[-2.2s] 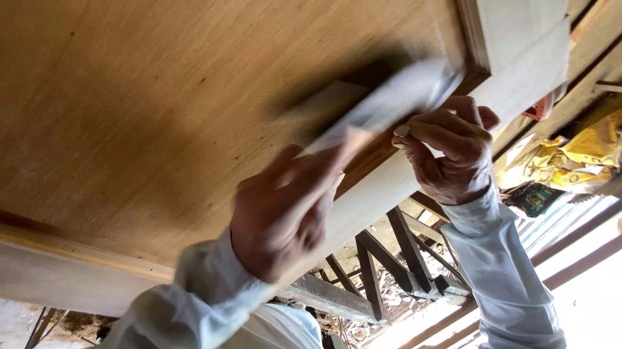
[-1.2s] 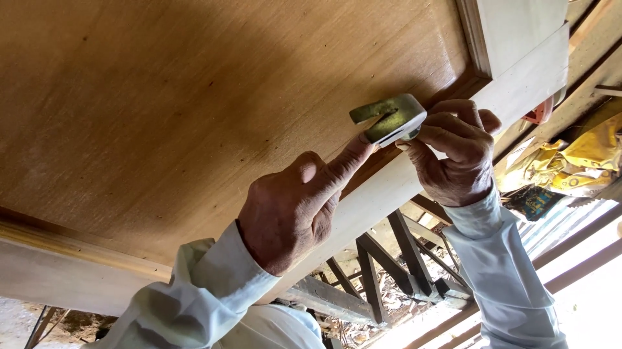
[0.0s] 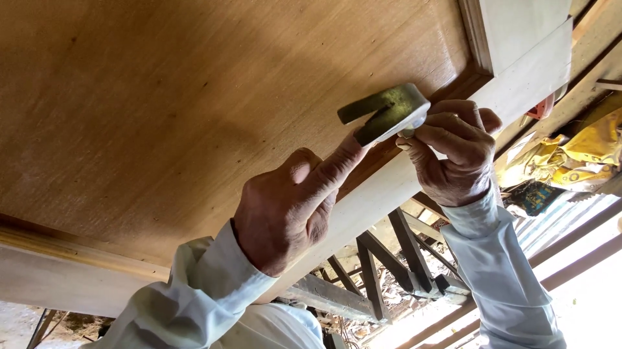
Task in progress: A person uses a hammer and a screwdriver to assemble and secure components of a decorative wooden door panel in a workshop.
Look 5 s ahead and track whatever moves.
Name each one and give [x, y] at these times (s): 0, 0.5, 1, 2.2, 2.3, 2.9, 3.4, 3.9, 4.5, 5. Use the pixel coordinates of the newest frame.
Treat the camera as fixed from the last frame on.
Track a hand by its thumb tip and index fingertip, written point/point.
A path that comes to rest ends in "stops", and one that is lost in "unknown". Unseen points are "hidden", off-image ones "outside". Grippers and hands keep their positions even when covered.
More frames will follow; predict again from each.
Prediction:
claw hammer with orange handle: [374, 126] [390, 90] [394, 106] [381, 196] [390, 152] [399, 165] [440, 191] [400, 156] [372, 145] [159, 232]
short steel bolt-like punch: [406, 134] [406, 132] [407, 133] [422, 140] [421, 140] [415, 138] [411, 138] hidden hidden [358, 181]
left hand: [329, 168]/[356, 140] [337, 158]/[353, 129] [340, 162]/[355, 135] [358, 207]/[377, 197] [338, 188]/[375, 161] [316, 189]/[389, 169] [366, 196]/[397, 193] [344, 180]/[375, 168] [309, 180]/[343, 167] [167, 263]/[138, 237]
right hand: [398, 128]/[411, 140] [401, 128]/[404, 134] [401, 131]/[406, 133] [478, 143]/[454, 132] [416, 136]/[415, 139] [407, 138]/[408, 135] [456, 121]/[454, 118] [413, 135]/[411, 140] [411, 138]/[411, 142] [359, 180]/[358, 185]

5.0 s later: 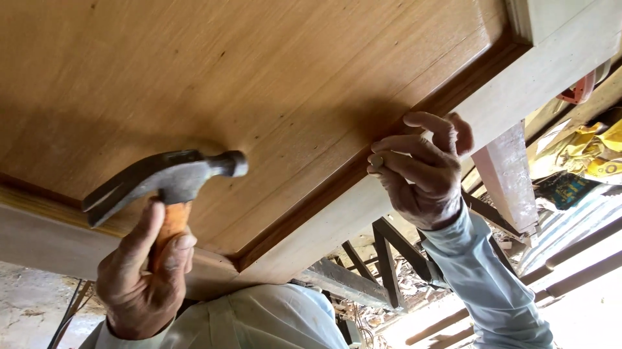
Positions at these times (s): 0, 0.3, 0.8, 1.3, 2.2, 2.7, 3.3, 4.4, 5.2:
claw hammer with orange handle: [175, 208] [215, 207] [310, 188] [298, 183] [121, 231] [119, 244] outside [107, 238] [68, 206]
left hand: [183, 240]/[155, 212] [216, 239]/[196, 215] [284, 222]/[301, 204] [281, 221]/[287, 192] [137, 254]/[105, 225] [135, 260]/[95, 236] outside [114, 262]/[100, 219] [54, 238]/[70, 177]
right hand: [376, 160]/[375, 165] [371, 165]/[368, 164] [360, 159]/[368, 161] [357, 162]/[365, 171] [370, 181]/[371, 170] [365, 207]/[355, 204] [255, 316]/[256, 315] [264, 313]/[266, 301] [202, 291]/[235, 256]

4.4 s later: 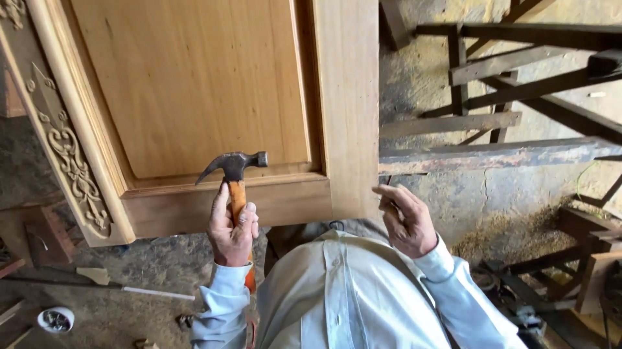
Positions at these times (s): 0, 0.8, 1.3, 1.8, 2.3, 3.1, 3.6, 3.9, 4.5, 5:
claw hammer with orange handle: [236, 192] [215, 187] [185, 119] [197, 90] [207, 93] [210, 106] [207, 200] [219, 306] [0, 292] outside
short steel bolt-like punch: hidden hidden [335, 207] [373, 191] [325, 212] hidden hidden hidden hidden hidden
left hand: [250, 206]/[227, 183] [218, 205]/[208, 174] [198, 135]/[175, 102] [208, 103]/[207, 98] [214, 107]/[204, 81] [213, 128]/[202, 95] [211, 220]/[197, 189] [215, 316]/[218, 305] [17, 289]/[10, 288] outside
right hand: [387, 206]/[375, 192] [316, 207]/[325, 175] [330, 218]/[323, 192] [371, 196]/[363, 176] [328, 221]/[320, 204] unknown

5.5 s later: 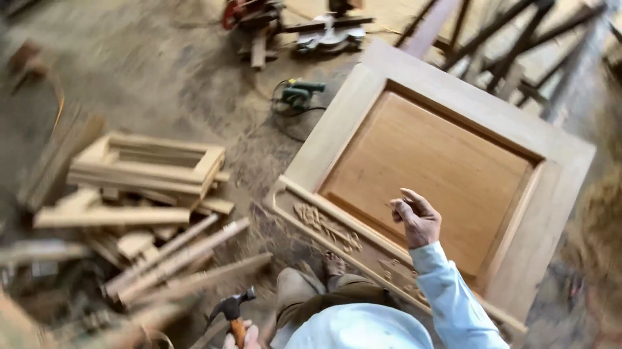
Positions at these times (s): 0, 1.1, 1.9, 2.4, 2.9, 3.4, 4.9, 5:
claw hammer with orange handle: [237, 327] [351, 95] [366, 71] [347, 55] [352, 59] [367, 62] hidden hidden
short steel bolt-like punch: hidden [371, 232] [363, 182] [379, 188] [394, 193] [389, 191] [278, 322] hidden
left hand: [254, 323]/[255, 320] [356, 91]/[370, 84] [375, 68]/[391, 61] [377, 66]/[391, 58] [377, 65]/[390, 57] [381, 68]/[398, 60] unknown
right hand: [398, 201]/[402, 192] [367, 233]/[372, 237] [357, 188]/[360, 191] [397, 183]/[400, 184] [403, 186]/[403, 189] [408, 177]/[409, 179] [282, 338]/[283, 341] outside

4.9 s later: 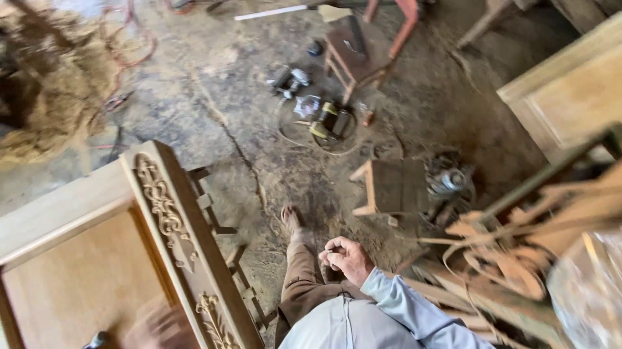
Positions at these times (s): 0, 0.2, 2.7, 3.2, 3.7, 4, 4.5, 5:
short steel bolt-like punch: [335, 250] hidden hidden hidden [143, 282] stops
red-handled screwdriver: [367, 118] [367, 118] hidden hidden hidden [165, 190] outside outside
right hand: [325, 256]/[325, 253] [286, 234]/[285, 229] unknown

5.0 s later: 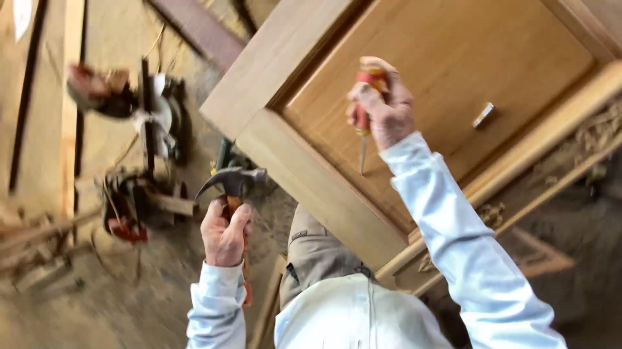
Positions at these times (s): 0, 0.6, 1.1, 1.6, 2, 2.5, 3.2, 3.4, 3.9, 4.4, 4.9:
claw hammer with orange handle: [233, 202] [190, 77] [192, 43] [189, 37] [195, 34] outside [201, 14] [203, 16] [206, 17] [204, 16] outside
red-handled screwdriver: [365, 111] [270, 48] [268, 55] [272, 51] [270, 55] [271, 48] stops
left hand: [245, 207]/[239, 211] [200, 99]/[203, 86] [195, 70]/[198, 48] [195, 66]/[198, 42] [200, 64]/[202, 38] [185, 22]/outside [203, 49]/[203, 12] [203, 49]/[205, 12] [205, 50]/[208, 14] [203, 49]/[204, 12] [192, 17]/outside
right hand: [358, 86]/[365, 63] [256, 51]/[260, 35] [252, 60]/[265, 37] [255, 59]/[270, 36] [254, 62]/[267, 38] [256, 53]/[268, 34] stops

